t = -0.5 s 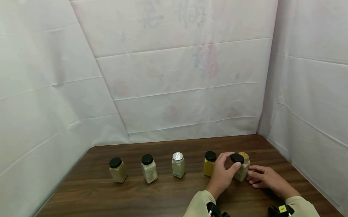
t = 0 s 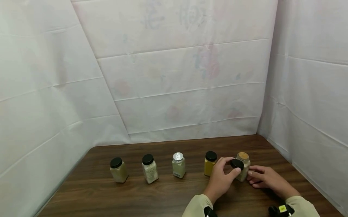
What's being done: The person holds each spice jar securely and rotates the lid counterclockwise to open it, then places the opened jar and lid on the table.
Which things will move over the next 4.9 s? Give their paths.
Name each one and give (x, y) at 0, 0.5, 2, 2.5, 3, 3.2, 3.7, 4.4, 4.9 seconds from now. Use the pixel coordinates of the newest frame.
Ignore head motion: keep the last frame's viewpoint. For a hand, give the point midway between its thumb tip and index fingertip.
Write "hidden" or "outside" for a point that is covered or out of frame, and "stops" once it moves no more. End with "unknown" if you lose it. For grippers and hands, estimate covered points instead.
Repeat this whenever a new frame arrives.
black lid of beige spice jar: (237, 164) (239, 168) (246, 182) (248, 188) (251, 192) (252, 193) (254, 194) (255, 197) (254, 198)
left hand: (234, 164) (235, 168) (245, 184) (248, 190) (250, 194) (251, 194) (253, 197) (252, 198) (243, 186)

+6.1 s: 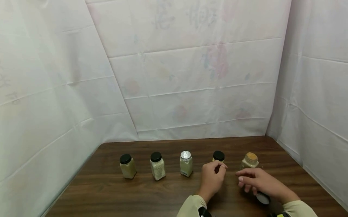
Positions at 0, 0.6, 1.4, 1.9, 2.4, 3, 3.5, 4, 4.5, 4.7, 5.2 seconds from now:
left hand: (222, 168) (213, 161) (207, 157) (209, 155) (210, 154) (212, 153) (213, 155) (213, 156) (213, 156) (211, 155) (208, 155)
right hand: (235, 177) (223, 175) (218, 168) stops

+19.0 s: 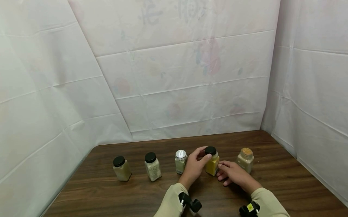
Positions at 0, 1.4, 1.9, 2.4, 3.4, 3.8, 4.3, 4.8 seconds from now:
black lid of yellow spice jar: (210, 151) (206, 151) (204, 157) (205, 164) (208, 166) (209, 168) (211, 171) (214, 178)
left hand: (205, 151) (201, 153) (199, 159) (200, 164) (204, 166) (207, 167) (210, 171) (210, 180)

